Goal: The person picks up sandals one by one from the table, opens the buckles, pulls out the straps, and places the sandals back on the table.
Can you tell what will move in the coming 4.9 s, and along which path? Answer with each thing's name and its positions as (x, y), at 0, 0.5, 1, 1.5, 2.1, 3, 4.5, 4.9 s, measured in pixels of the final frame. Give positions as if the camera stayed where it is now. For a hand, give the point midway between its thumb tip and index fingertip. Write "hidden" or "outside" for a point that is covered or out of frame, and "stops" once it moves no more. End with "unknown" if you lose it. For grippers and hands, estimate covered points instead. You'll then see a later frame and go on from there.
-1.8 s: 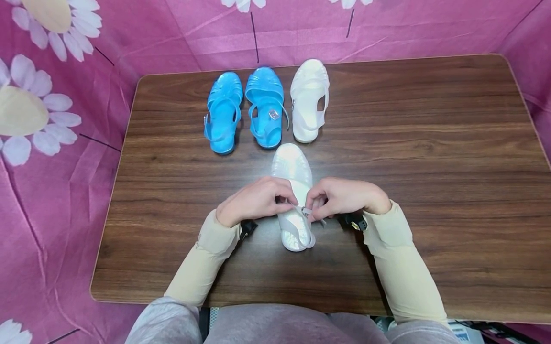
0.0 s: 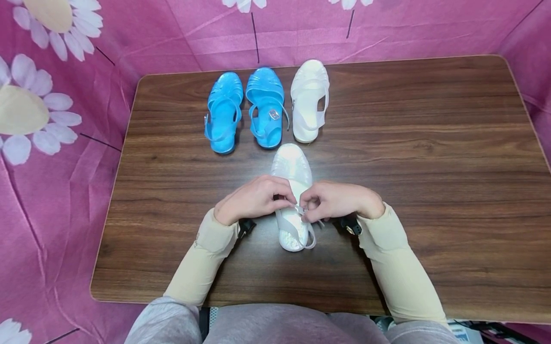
left hand: (300, 207) (296, 208) (300, 216) (299, 215) (293, 210) (279, 204) (297, 190) (297, 185)
right hand: (314, 220) (319, 220) (314, 222) (311, 218) (318, 216) (322, 216) (310, 211) (313, 206)

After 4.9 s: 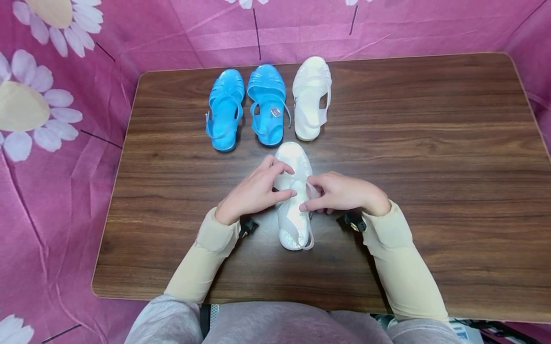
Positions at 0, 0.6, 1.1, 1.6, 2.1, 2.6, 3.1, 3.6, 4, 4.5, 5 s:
white jelly sandal: (294, 195) (294, 195) (295, 198) (301, 203) (313, 202) (334, 189) (348, 173) (350, 164) (353, 158) (358, 142) (359, 126)
left hand: (298, 184) (281, 165) (289, 174) (297, 179) (311, 180) (331, 179) (344, 193) (348, 184) (347, 174) (352, 159) (352, 144)
right hand: (314, 205) (317, 184) (315, 178) (325, 184) (338, 184) (359, 173) (372, 160) (376, 150) (380, 147) (386, 147) (387, 134)

